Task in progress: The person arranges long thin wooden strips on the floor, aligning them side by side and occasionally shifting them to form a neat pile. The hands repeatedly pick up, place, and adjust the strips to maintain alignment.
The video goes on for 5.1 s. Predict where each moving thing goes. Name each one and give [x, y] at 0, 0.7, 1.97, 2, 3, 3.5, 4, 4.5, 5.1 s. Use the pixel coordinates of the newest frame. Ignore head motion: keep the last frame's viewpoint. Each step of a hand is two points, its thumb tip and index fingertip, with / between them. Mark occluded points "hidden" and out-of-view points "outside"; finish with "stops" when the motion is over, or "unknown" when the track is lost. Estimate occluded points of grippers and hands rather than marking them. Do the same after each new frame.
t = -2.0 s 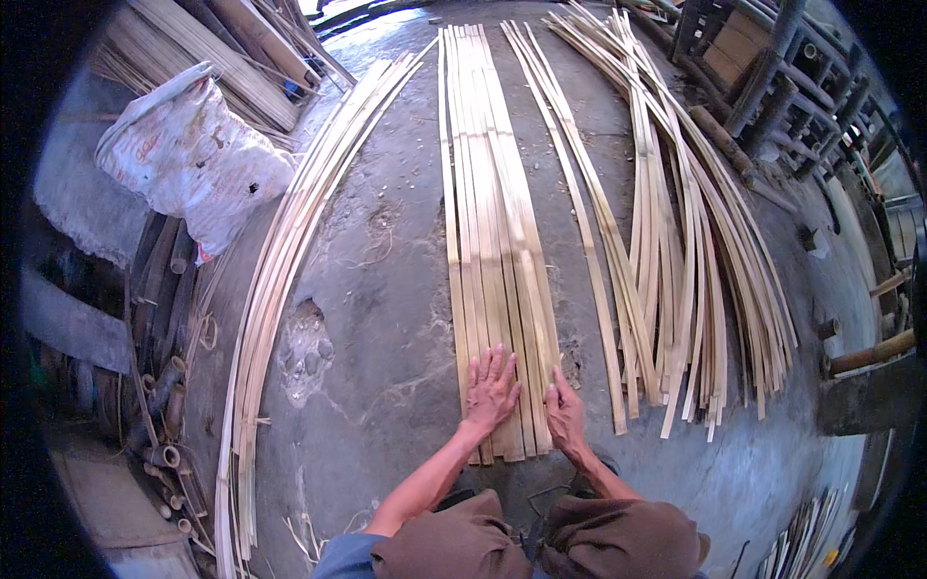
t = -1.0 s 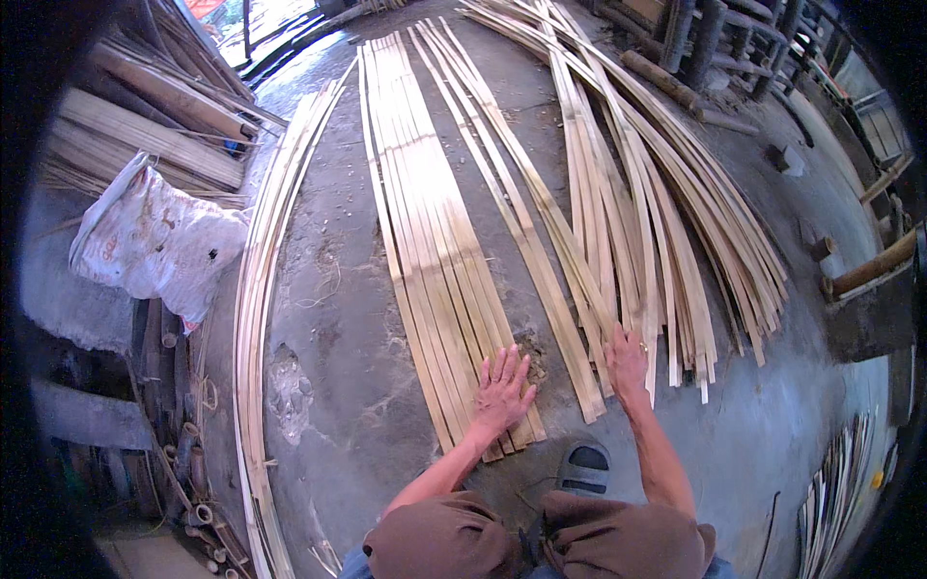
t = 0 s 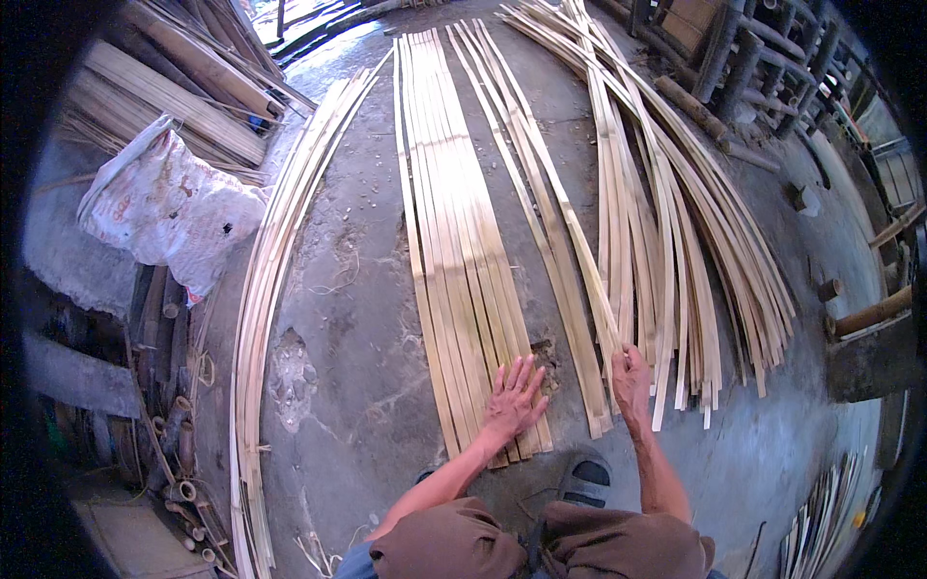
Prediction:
long thin bamboo strip: [558, 195] [543, 193] [482, 214] [477, 213] [390, 235] [394, 242] [397, 241] [405, 239] [421, 236]
long thin bamboo strip: [410, 224] [410, 224] [410, 224] [410, 224] [398, 241] [396, 239] [398, 239] [400, 241] [406, 239]
left hand: [546, 400]/[540, 369] [548, 400]/[543, 369] [471, 372]/[443, 352] [459, 369]/[429, 352] [421, 348]/[424, 347] [425, 352]/[422, 354] [429, 358]/[425, 360] [433, 359]/[420, 348] [441, 354]/[423, 336]
right hand: [616, 355]/[619, 348] [588, 375]/[597, 358] [533, 409]/[536, 383] [531, 408]/[533, 382] [446, 427]/[453, 398] [455, 437]/[458, 406] [452, 436]/[461, 405] [463, 434]/[463, 402] [482, 419]/[492, 388]

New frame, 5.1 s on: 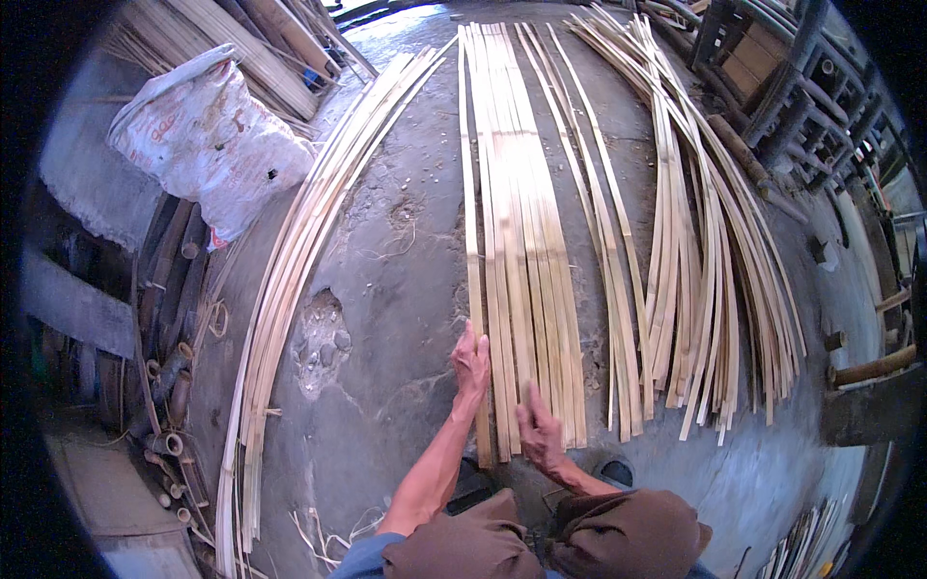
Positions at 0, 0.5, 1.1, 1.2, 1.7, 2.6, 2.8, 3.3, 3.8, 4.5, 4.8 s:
long thin bamboo strip: [507, 217] [547, 214] [567, 214] [573, 213] [580, 221] stops
long thin bamboo strip: [621, 210] [621, 210] [621, 210] [621, 210] [621, 210] [618, 211] [586, 202] [562, 217] [567, 217] [558, 220] [561, 223]
left hand: [484, 340]/[466, 319] [493, 346]/[477, 327] [487, 344]/[468, 326] [482, 342]/[463, 325] [491, 346]/[474, 324] [565, 394]/[568, 361] stops
right hand: [520, 409]/[533, 380] [565, 400]/[576, 377] [584, 396]/[595, 375] [587, 393]/[598, 372] [608, 394]/[612, 378] [633, 379]/[639, 370] [602, 383]/[612, 366] [577, 393]/[585, 374] [592, 389]/[595, 368] [579, 397]/[580, 382] [581, 403]/[586, 378]

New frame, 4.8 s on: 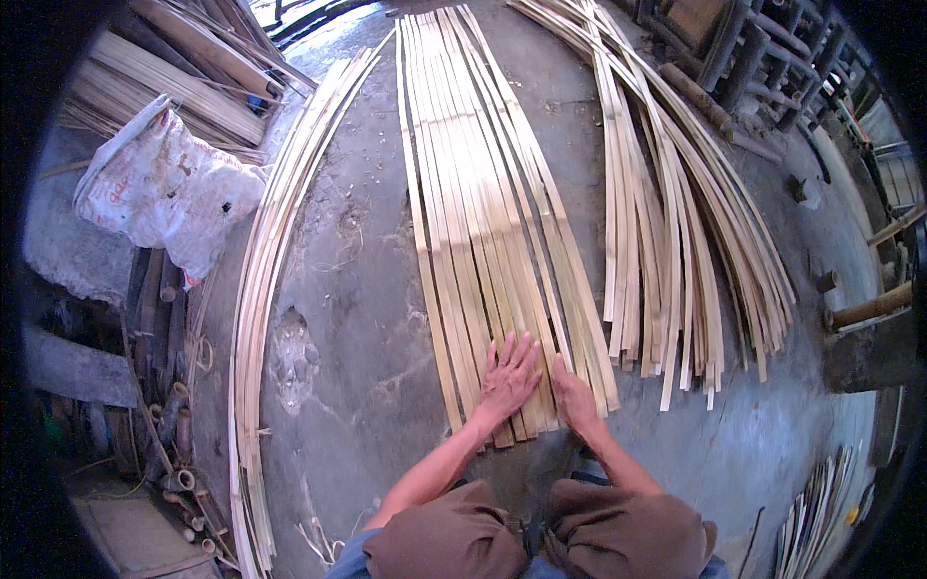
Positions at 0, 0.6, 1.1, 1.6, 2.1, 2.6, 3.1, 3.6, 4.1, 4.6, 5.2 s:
long thin bamboo strip: [511, 201] [515, 200] [500, 189] [491, 192] [492, 197] [500, 201] [492, 187] [466, 201] [455, 206] stops
right hand: [557, 382]/[559, 355] [561, 376]/[568, 354] [548, 374]/[560, 348] [541, 377]/[553, 355] [544, 381]/[549, 355] [545, 382]/[550, 357] [540, 381]/[551, 353] [514, 387]/[519, 362] [503, 395]/[510, 367] stops

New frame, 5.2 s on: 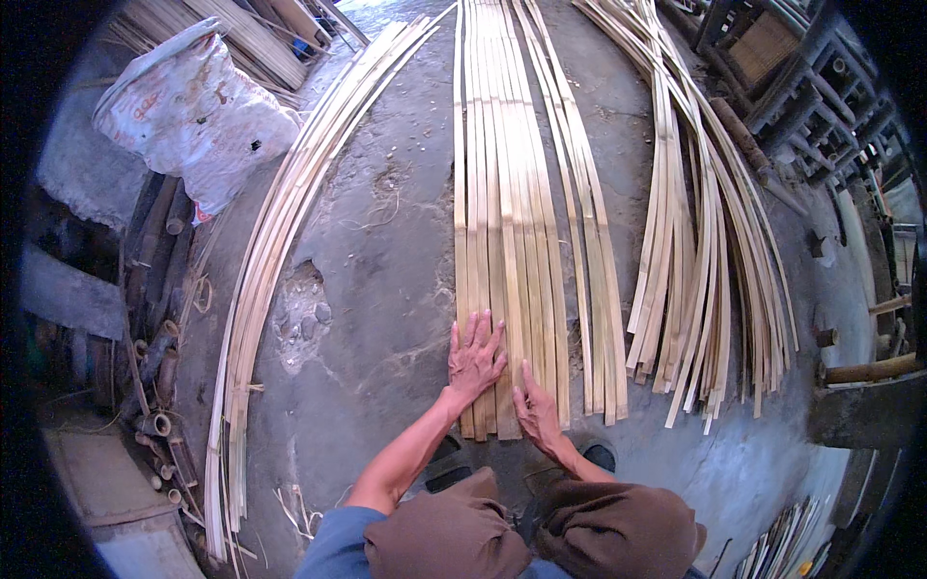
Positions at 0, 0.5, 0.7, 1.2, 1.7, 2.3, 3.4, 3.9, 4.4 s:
left hand: [503, 354]/[501, 323] [498, 337]/[495, 311] [502, 337]/[493, 308] [493, 345]/[486, 315] [496, 347]/[486, 318] [503, 354]/[496, 325] [564, 372]/[558, 334] [558, 369]/[554, 336] [548, 357]/[542, 327]
right hand: [516, 390]/[526, 360] [519, 380]/[524, 351] [517, 377]/[522, 348] [497, 387]/[502, 359] [509, 387]/[518, 356] [501, 394]/[510, 365] [581, 374]/[590, 354] [564, 380]/[570, 360] [578, 386]/[583, 367]

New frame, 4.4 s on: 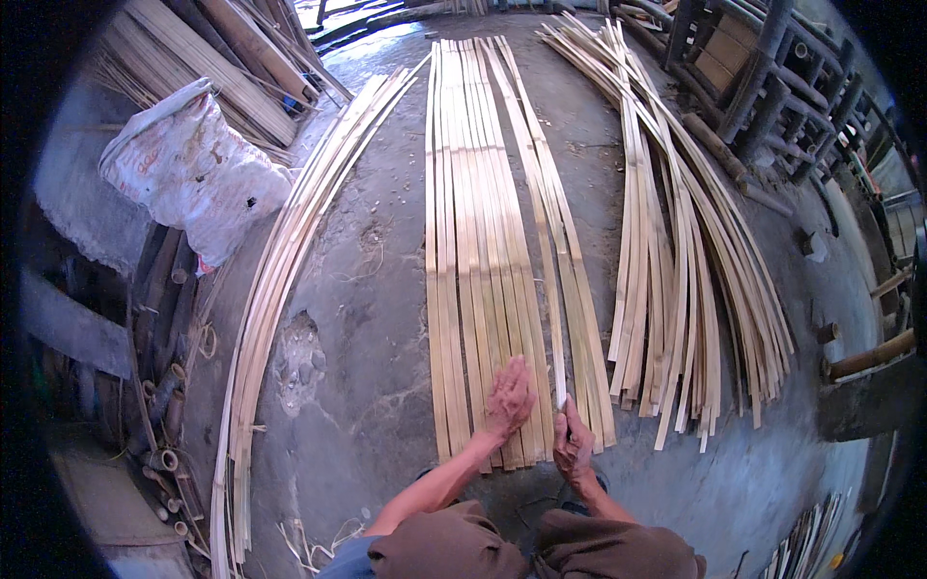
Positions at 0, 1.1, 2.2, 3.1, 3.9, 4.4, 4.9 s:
long thin bamboo strip: [542, 224] [516, 224] [445, 233] [402, 222] [406, 229] stops
left hand: [534, 392]/[527, 363] [510, 379]/[498, 351] [448, 342]/[447, 336] [403, 366]/[398, 359] [546, 421]/[545, 389] stops
right hand: [562, 417]/[567, 398] [545, 413]/[553, 393] [480, 416]/[483, 392] [578, 396]/[586, 379] [577, 402]/[581, 382] [603, 387]/[603, 376] [580, 392]/[590, 375]

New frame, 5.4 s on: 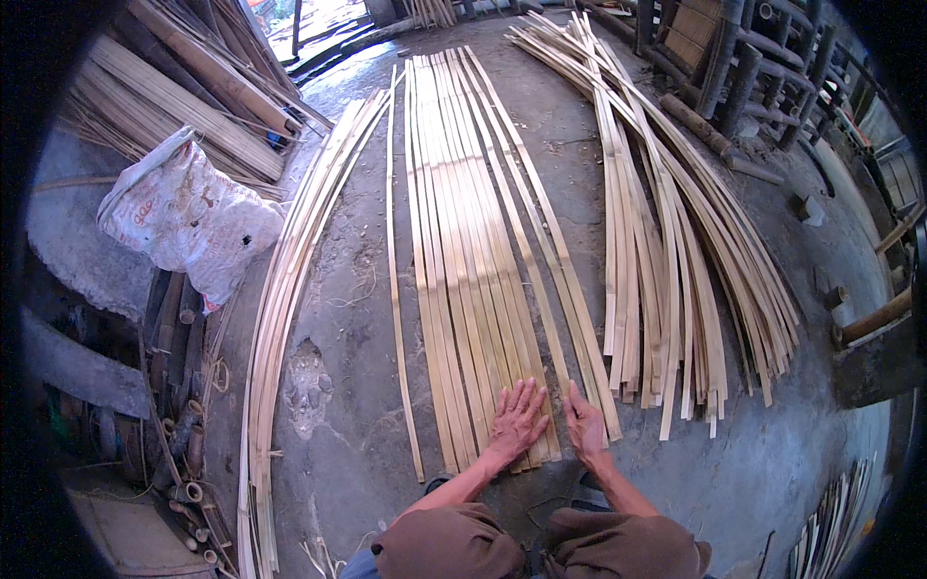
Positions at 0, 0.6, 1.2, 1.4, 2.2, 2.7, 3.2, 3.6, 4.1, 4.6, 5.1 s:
long thin bamboo strip: [519, 232] [517, 229] [496, 229] [489, 226] [411, 253] [400, 252] stops
long thin bamboo strip: [540, 232] [540, 232] [540, 232] [540, 232] [540, 232] [540, 232] [540, 232] [542, 226] [530, 228] [511, 231] [515, 232]
right hand: [567, 403]/[573, 384] [562, 407]/[570, 388] [546, 406]/[553, 387] [543, 410]/[549, 386] [484, 441]/[478, 421] [574, 387]/[575, 373] [586, 393]/[593, 377] [592, 393]/[601, 374] [579, 394]/[588, 373] [555, 407]/[571, 380] [561, 403]/[570, 381]

